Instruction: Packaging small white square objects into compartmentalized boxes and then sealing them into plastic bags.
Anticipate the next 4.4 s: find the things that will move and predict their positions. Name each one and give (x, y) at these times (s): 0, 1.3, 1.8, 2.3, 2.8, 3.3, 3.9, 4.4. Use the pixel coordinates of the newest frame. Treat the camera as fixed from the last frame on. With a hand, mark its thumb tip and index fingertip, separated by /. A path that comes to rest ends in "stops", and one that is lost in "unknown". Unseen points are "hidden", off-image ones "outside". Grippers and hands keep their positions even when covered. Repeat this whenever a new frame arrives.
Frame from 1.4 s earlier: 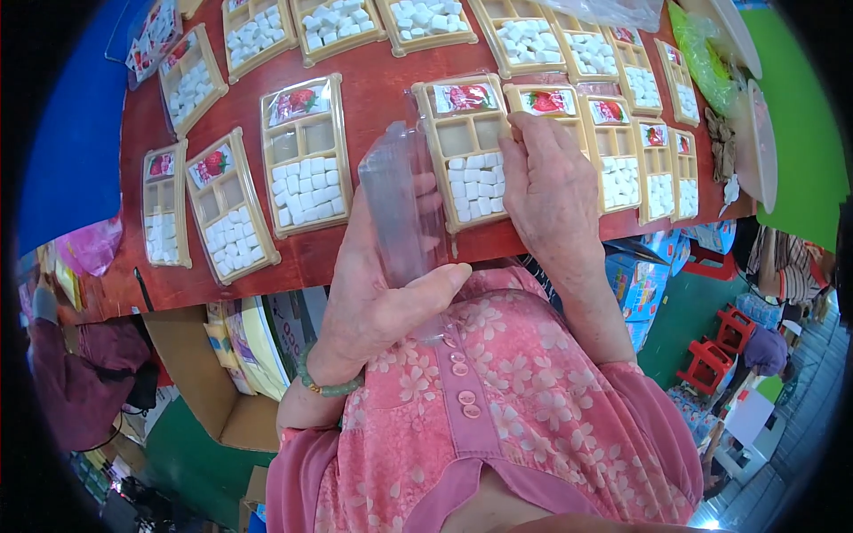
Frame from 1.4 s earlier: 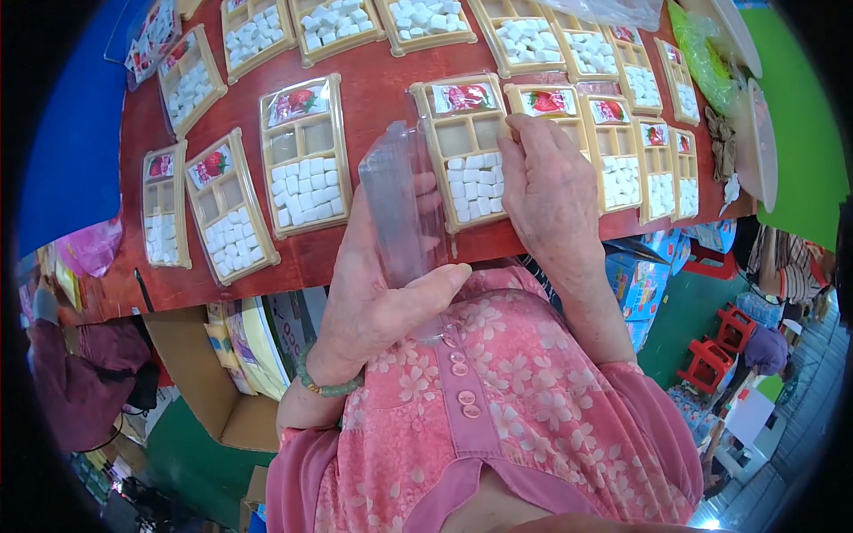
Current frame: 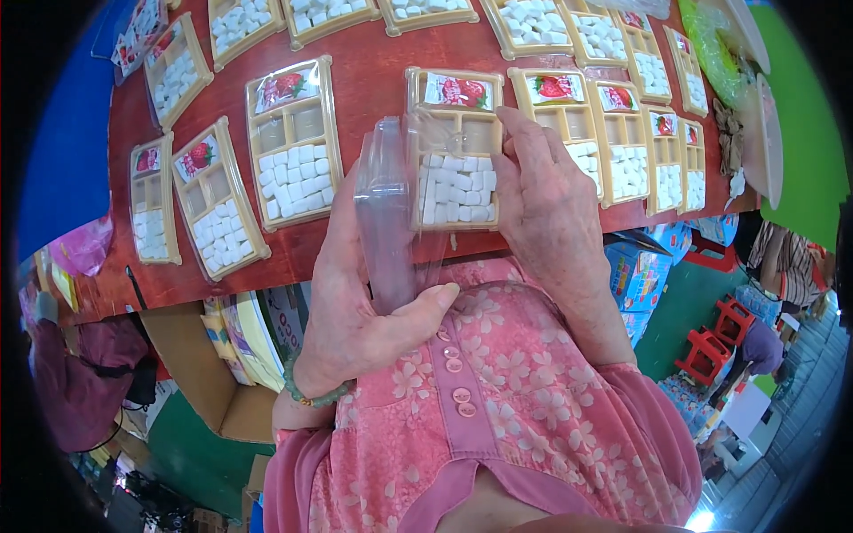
stack of clear plastic lids: (389, 220) (299, 266) (427, 237) (506, 221) (543, 198) (540, 200) (524, 213) (484, 224)
beige tray of white cubes: (456, 149) (385, 131) (382, 137) stops
beige tray of white cubes: (562, 131) (562, 131) (562, 131) (562, 131) (562, 131) (562, 131) (543, 138) (547, 143)
clear plastic lid: (456, 149) (385, 131) (382, 137) stops
clear plastic lid: hidden hidden (480, 208) (582, 165) (567, 145) (550, 138) stops
left hand: (447, 294)/(382, 154) (377, 332)/(307, 199) (488, 323)/(402, 171) (562, 285)/(514, 159) (597, 246)/(547, 140) (575, 259)/(523, 147) (547, 277)/(492, 154) (522, 299)/(477, 170)
right hand: (507, 162)/(507, 123) (390, 191)/(386, 119) (469, 303)/(471, 294) (599, 175)/(610, 139) (595, 138)/(602, 114) (580, 136)/(587, 116) (580, 146)/(585, 122) (504, 154)/(517, 84)

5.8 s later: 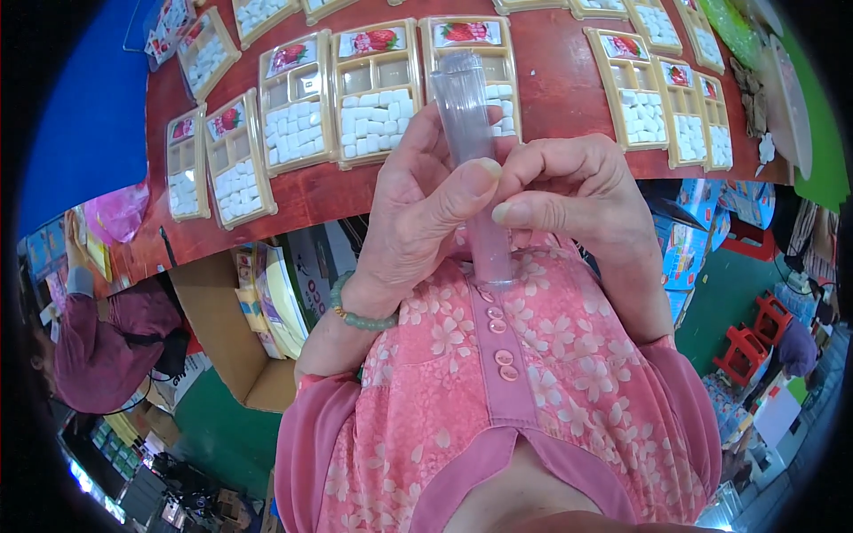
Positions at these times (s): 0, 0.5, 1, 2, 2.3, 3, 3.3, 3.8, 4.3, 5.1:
stack of clear plastic lids: (473, 160) (492, 158) (533, 164) (582, 141) (588, 129) (598, 128) (596, 128) (594, 114) (593, 156) (591, 131)
clear plastic lid: hidden hidden hidden (633, 143) (642, 144) (635, 133) (634, 136) (643, 128) (641, 116) (649, 122)
left hand: (489, 164)/(478, 99) (512, 163)/(487, 96) (576, 223)/(515, 95) (632, 181)/(580, 96) (634, 158)/(596, 93) (638, 198)/(591, 91) (639, 192)/(598, 97) (639, 160)/(595, 86) (610, 232)/(599, 139) (622, 190)/(594, 103)
right hand: (501, 211)/(496, 209) (534, 198)/(522, 199) (559, 203)/(557, 205) (673, 151)/(658, 161) (683, 142)/(673, 154) (659, 165)/(646, 122) (656, 158)/(655, 129) (659, 141)/(666, 130) (674, 164)/(673, 143) (755, 119)/(764, 127)

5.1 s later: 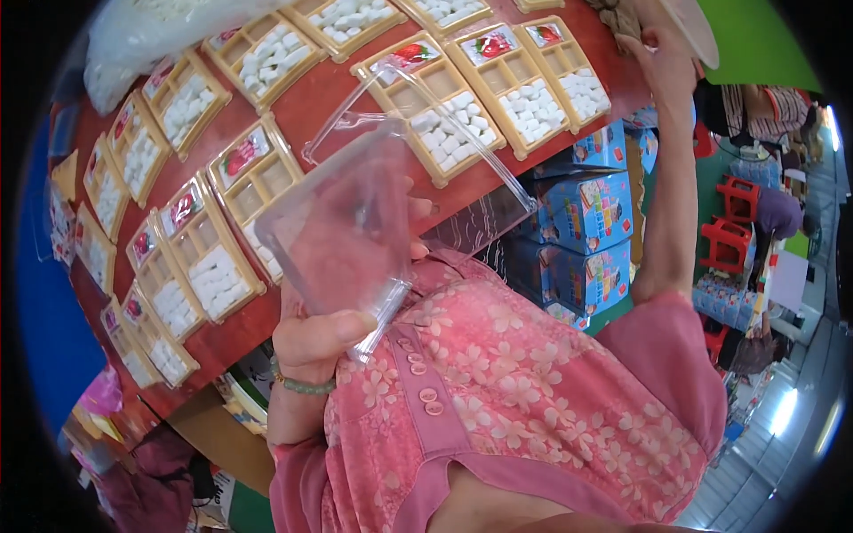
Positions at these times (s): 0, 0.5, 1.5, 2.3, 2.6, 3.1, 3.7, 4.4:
stack of clear plastic lids: (344, 233) (369, 271) (377, 282) (351, 221) (351, 225) (348, 232) (336, 254) (294, 275)
beige tray of white cubes: (431, 107) (431, 107) (431, 107) (431, 107) (431, 107) (424, 107) (420, 130) (401, 133)
clear plastic lid: (420, 167) (406, 183) (430, 196) (442, 110) (433, 108) (428, 108) (424, 129) (403, 132)
left hand: (356, 321)/(373, 164) (383, 377)/(385, 208) (385, 387)/(392, 219) (369, 270)/(363, 170) (360, 260)/(364, 165) (363, 278)/(369, 174) (349, 302)/(357, 185) (298, 335)/(312, 196)
right hand: (629, 34)/(645, 36) (491, 213)/(460, 200) (496, 221)/(496, 202) (483, 101)/(485, 77) (476, 95)/(480, 75) (469, 94)/(473, 78) (467, 112)/(463, 96) (390, 143)/(375, 95)

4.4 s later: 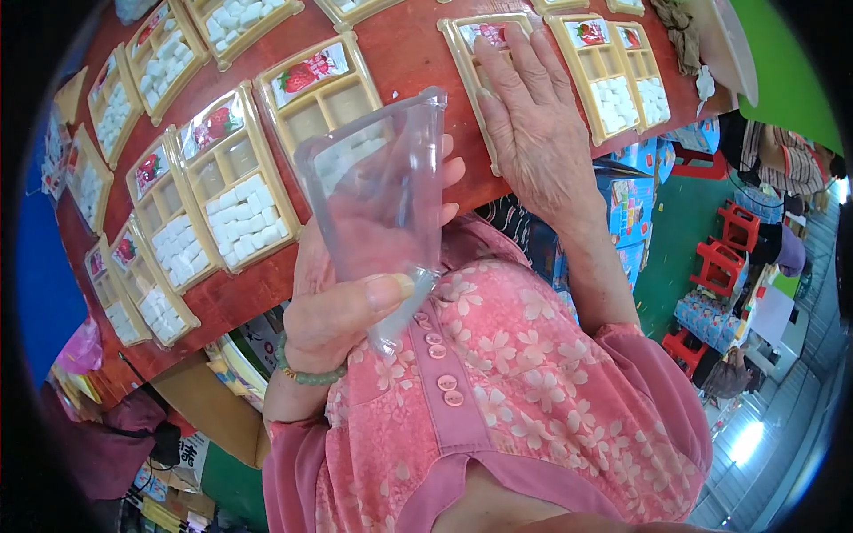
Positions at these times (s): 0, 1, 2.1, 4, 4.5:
stack of clear plastic lids: (380, 213) (486, 206) (566, 215) (557, 138) (544, 139)
beige tray of white cubes: (504, 87) (431, 96) stops
clear plastic lid: (504, 87) (431, 96) stops
clear plastic lid: hidden hidden hidden (593, 162) (610, 84)
left hand: (407, 288)/(397, 129) (543, 278)/(508, 120) (602, 280)/(565, 153) (613, 153)/(578, 103) (592, 140)/(550, 86)
right hand: (485, 94)/(480, 42) (509, 237)/(498, 232) (569, 245)/(566, 236) (595, 233)/(628, 231) (638, 96)/(636, 66)

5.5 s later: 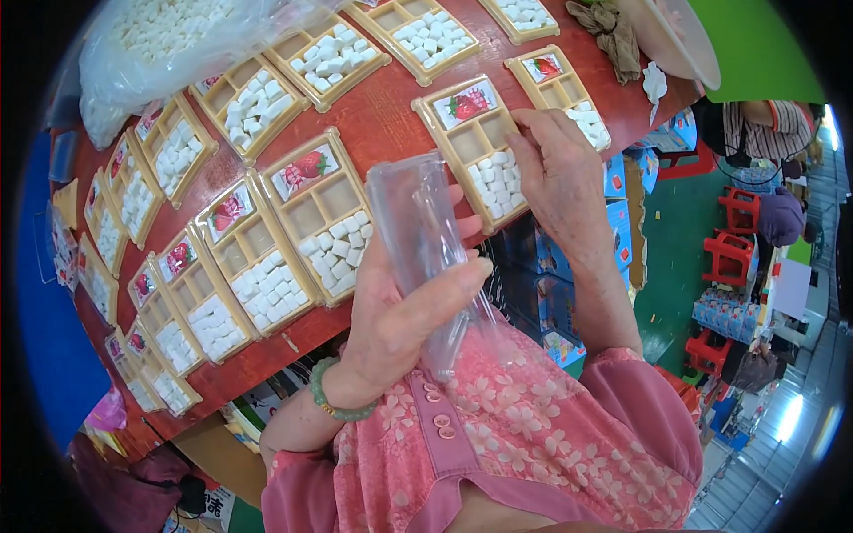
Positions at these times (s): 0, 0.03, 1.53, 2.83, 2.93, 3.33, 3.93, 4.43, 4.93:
stack of clear plastic lids: (421, 253) (417, 254) (418, 235) (426, 228) (426, 227) (418, 222) (432, 228) (437, 232) (418, 221)
beige tray of white cubes: (481, 151) (480, 152) (416, 175) stops
beige tray of white cubes: (562, 97) (562, 97) (562, 97) (562, 97) (562, 97) (557, 98) (575, 94) (594, 90) (596, 91)
clear plastic lid: (481, 151) (480, 152) (416, 174) stops
clear plastic lid: hidden hidden (548, 132) (554, 107) (555, 107) (557, 99) (575, 94) (594, 90) (596, 91)
left hand: (467, 267)/(436, 180) (466, 269)/(432, 181) (471, 240)/(420, 151) (476, 238)/(429, 157) (475, 238)/(427, 156) (471, 242)/(420, 153) (445, 222)/(428, 152) (384, 176)/(460, 149) (342, 170)/(425, 132)
right hand: (524, 132)/(525, 113) (521, 136)/(521, 116) (597, 158)/(592, 121) (586, 96)/(585, 81) (588, 96)/(587, 80) (559, 99)/(569, 61) (561, 96)/(568, 63) (571, 86)/(589, 52) (702, 469)/(617, 503)

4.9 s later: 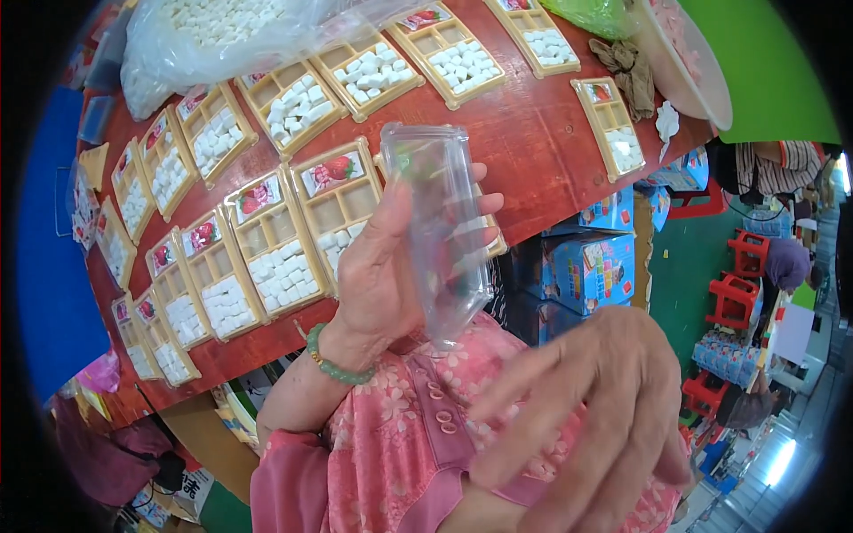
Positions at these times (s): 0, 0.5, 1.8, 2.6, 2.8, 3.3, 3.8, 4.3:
stack of clear plastic lids: (437, 227) (442, 218) (474, 219) (472, 217) (491, 218) (446, 218) (412, 222) (413, 220)
clear plastic lid: hidden hidden hidden (515, 202) (518, 206) (529, 168) (549, 37) (543, 39)
left hand: (377, 171)/(452, 148) (454, 217)/(436, 139) (510, 267)/(431, 132) (521, 247)/(436, 138) (527, 242)/(476, 145) (489, 229)/(437, 136) (446, 238)/(407, 150) (440, 245)/(406, 154)
right hand: (681, 474)/(596, 497) (494, 278)/(505, 257) (500, 289)/(506, 279) (550, 253)/(543, 249) (532, 258)/(538, 261) (562, 210)/(576, 166) (580, 29)/(577, 24) (556, 24)/(557, 21)

